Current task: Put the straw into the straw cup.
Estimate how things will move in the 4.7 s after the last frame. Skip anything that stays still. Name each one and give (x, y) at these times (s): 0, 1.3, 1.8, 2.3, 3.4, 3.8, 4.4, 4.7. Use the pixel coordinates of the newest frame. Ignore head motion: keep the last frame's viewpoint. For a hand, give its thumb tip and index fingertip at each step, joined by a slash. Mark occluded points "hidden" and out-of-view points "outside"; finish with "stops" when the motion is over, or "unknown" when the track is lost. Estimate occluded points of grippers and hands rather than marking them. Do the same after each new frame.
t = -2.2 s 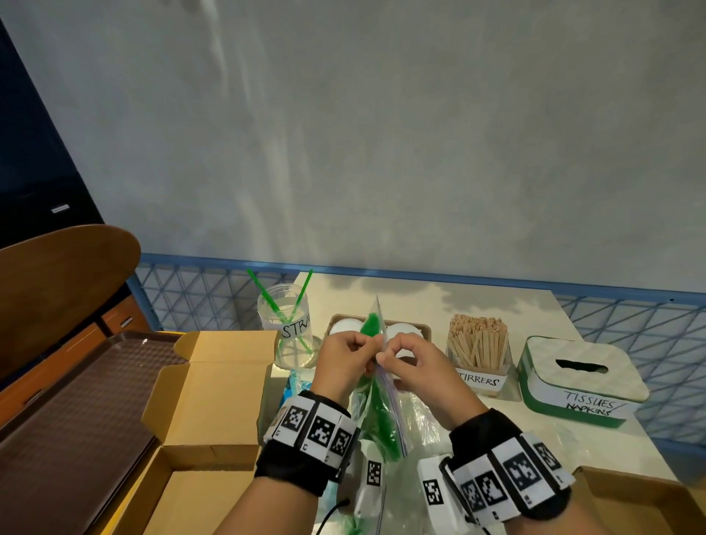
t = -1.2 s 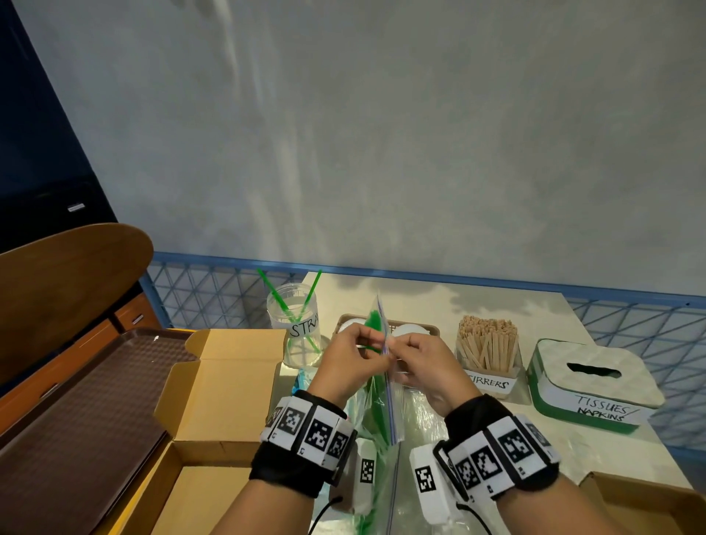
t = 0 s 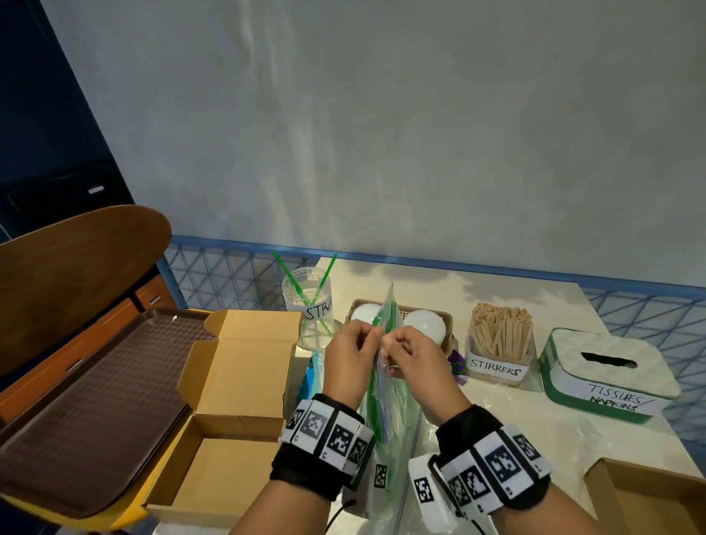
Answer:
clear zip bag of green straws: (388, 406) (383, 418) (380, 404) (384, 398) (447, 447) (445, 498) (451, 495) (437, 503)
left hand: (378, 326)/(380, 340) (386, 332)/(382, 344) (322, 327)/(313, 338) (341, 334)/(335, 304) (424, 486)/(415, 444) (397, 490)/(394, 465) (442, 505)/(414, 408) outside/(411, 430)
right hand: (385, 337)/(379, 345) (388, 331)/(382, 350) (452, 336)/(448, 350) (413, 350)/(445, 296) (502, 410)/(489, 391) (497, 424)/(480, 424) (494, 472)/(488, 430) (473, 493)/(464, 432)

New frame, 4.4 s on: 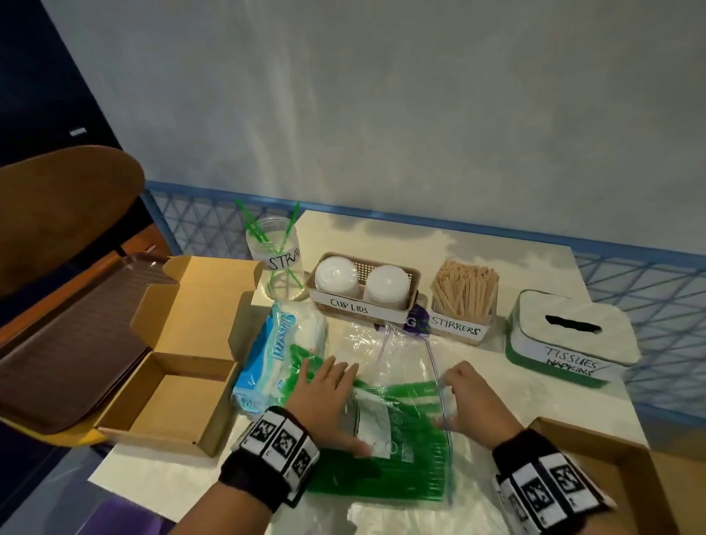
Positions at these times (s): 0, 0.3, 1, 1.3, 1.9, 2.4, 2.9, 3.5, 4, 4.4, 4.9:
clear zip bag of green straws: (381, 439) (368, 445) (363, 439) (363, 436) (369, 437) (372, 432) (371, 430) (374, 418) (361, 428) (337, 436) (349, 433)
large bundle of green straws: hidden hidden hidden hidden (423, 407) (437, 408) (438, 410) (420, 355) (404, 341) (409, 337) (437, 336)
left hand: (367, 447)/(358, 358) (350, 488)/(354, 379) (347, 474)/(346, 375) (344, 468)/(345, 374) (357, 455)/(342, 356) (436, 443)/(425, 340) (434, 433)/(420, 370) (418, 389)/(401, 375) (406, 387)/(392, 333) (361, 394)/(353, 380) (377, 426)/(357, 382)
right hand: (426, 422)/(429, 383) (402, 439)/(405, 384) (410, 409)/(402, 398) (415, 399)/(402, 398) (470, 395)/(453, 385) (462, 390)/(454, 384) (460, 385)/(448, 375) (398, 376)/(422, 337) (379, 336)/(384, 323) (388, 312)/(402, 299) (428, 300)/(435, 292)

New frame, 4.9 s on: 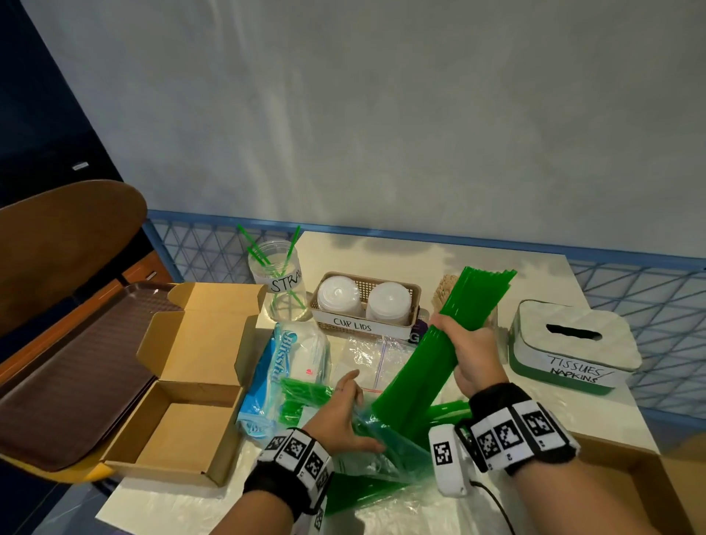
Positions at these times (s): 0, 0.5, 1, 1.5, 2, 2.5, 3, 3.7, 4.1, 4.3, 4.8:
clear zip bag of green straws: (359, 454) (369, 450) (377, 431) stops
large bundle of green straws: (441, 351) (492, 301) (383, 207) (337, 225) (353, 238) (320, 226) (337, 285) (346, 282) (344, 280) (335, 276) (340, 275)
single green straw: hidden hidden hidden hidden hidden (250, 290) (208, 382) (234, 356) (200, 262) (219, 222) (285, 244)
single green straw: hidden hidden hidden hidden hidden (316, 348) (340, 426) stops
left hand: (386, 445)/(365, 401) (388, 449)/(382, 373) (303, 274)/(343, 285) (306, 279)/(322, 288) (329, 283)/(337, 283) (306, 283)/(316, 282) (331, 334)/(339, 345) (234, 363)/(234, 355) (211, 265)/(209, 283) (242, 229)/(233, 239) (286, 266)/(280, 261)
right hand: (430, 316)/(436, 308) (485, 256)/(500, 249) (342, 180)/(355, 162) (300, 199)/(309, 187) (327, 205)/(337, 193) (301, 203)/(302, 191) (319, 265)/(325, 256) (329, 249)/(347, 230) (328, 247)/(359, 212) (318, 242)/(330, 230) (323, 240)/(334, 231)

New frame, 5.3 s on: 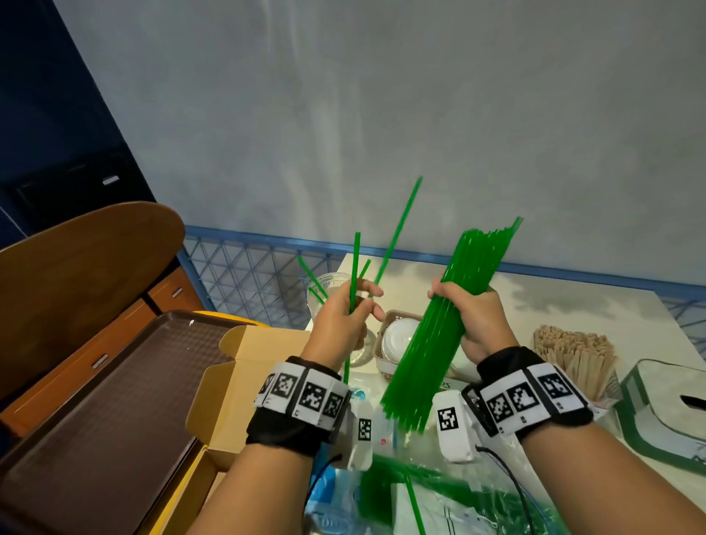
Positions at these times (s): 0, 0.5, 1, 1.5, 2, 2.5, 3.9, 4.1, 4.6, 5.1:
large bundle of green straws: (447, 325) (471, 326) (467, 334) (452, 338) (441, 341) (504, 357) (402, 312) (403, 233) (359, 212) (345, 217)
single green straw: (352, 303) (356, 344) (361, 374) (257, 428) (275, 457) (405, 477) hidden hidden hidden hidden
single green straw: (415, 505) (415, 505) (415, 505) (415, 505) (415, 505) outside (383, 234) hidden hidden hidden
left hand: (368, 299)/(379, 293) (375, 332)/(388, 327) (383, 358)/(388, 361) (276, 445)/(259, 446) (281, 472)/(273, 481) (433, 505)/(403, 514) (381, 230)/(388, 232) (311, 206)/(304, 198) (333, 301)/(309, 271) (342, 306)/(321, 283)
right hand: (429, 287)/(435, 279) (466, 289)/(472, 284) (454, 287)/(460, 284) (436, 300)/(447, 290) (427, 307)/(435, 295) (477, 318)/(497, 310) (368, 287)/(384, 271) (383, 204)/(399, 191) (346, 191)/(361, 182) (329, 196)/(341, 186)

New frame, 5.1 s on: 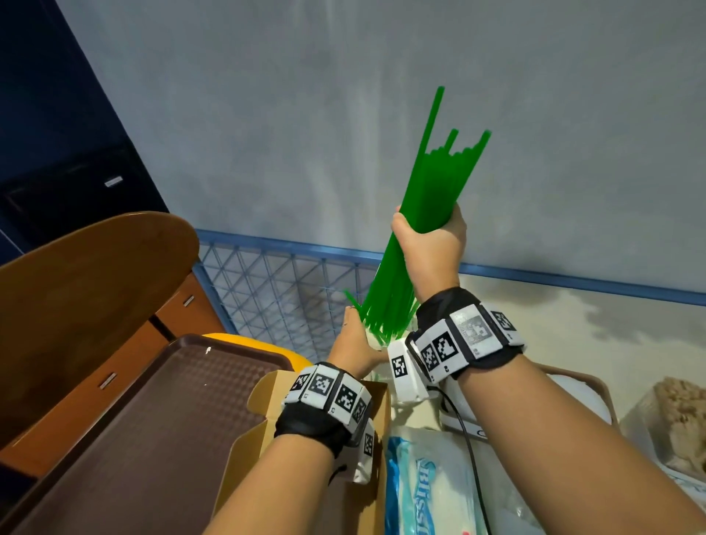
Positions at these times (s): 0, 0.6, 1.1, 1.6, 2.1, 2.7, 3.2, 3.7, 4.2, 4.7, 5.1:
large bundle of green straws: (417, 240) (548, 184) (518, 210) (469, 241) (412, 244) (437, 244) (410, 281) (401, 325) (395, 328) (401, 342) (401, 342)
few loose green straws: (359, 309) (406, 308) (377, 309) (351, 317) (358, 312) (365, 311) (371, 311) (365, 308) hidden hidden hidden
left hand: (401, 348)/(369, 314) (437, 333)/(407, 275) (385, 295)/(392, 298) (359, 304)/(373, 310) (364, 305)/(371, 314) (363, 310)/(375, 310) (374, 312)/(382, 313) (373, 310)/(389, 302) (384, 275)/(395, 264) (404, 246)/(398, 241) outside/(669, 429)
right hand: (395, 211)/(413, 199) (527, 151)/(562, 141) (503, 176)/(537, 167) (456, 209)/(481, 200) (383, 220)/(401, 207) (420, 215)/(435, 201) (383, 260)/(398, 247) (377, 308)/(397, 290) (390, 297)/(384, 272) (427, 276)/(434, 244) outside

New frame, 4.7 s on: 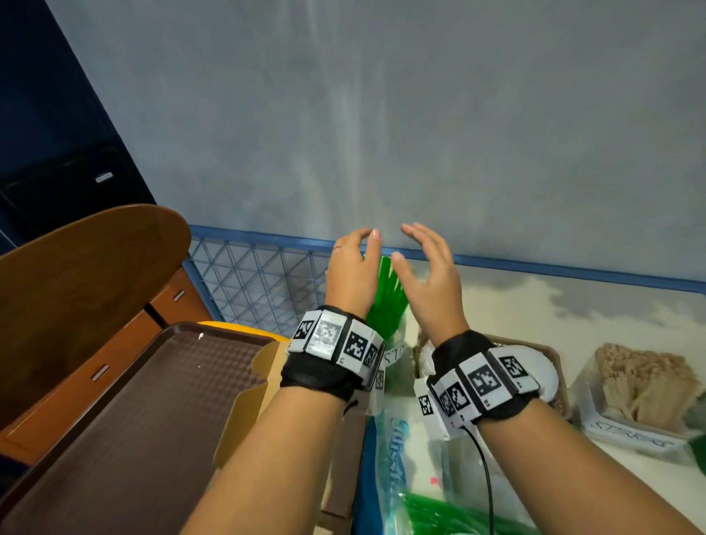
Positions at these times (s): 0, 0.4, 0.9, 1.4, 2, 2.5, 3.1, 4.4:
clear zip bag of green straws: (452, 518) (452, 518) outside outside outside outside outside outside
left hand: (376, 229)/(372, 226) (617, 423)/(580, 366) outside/(594, 518) outside/(560, 525) outside outside outside outside
right hand: (395, 254)/(401, 227) (655, 346)/(638, 335) outside outside outside outside outside outside

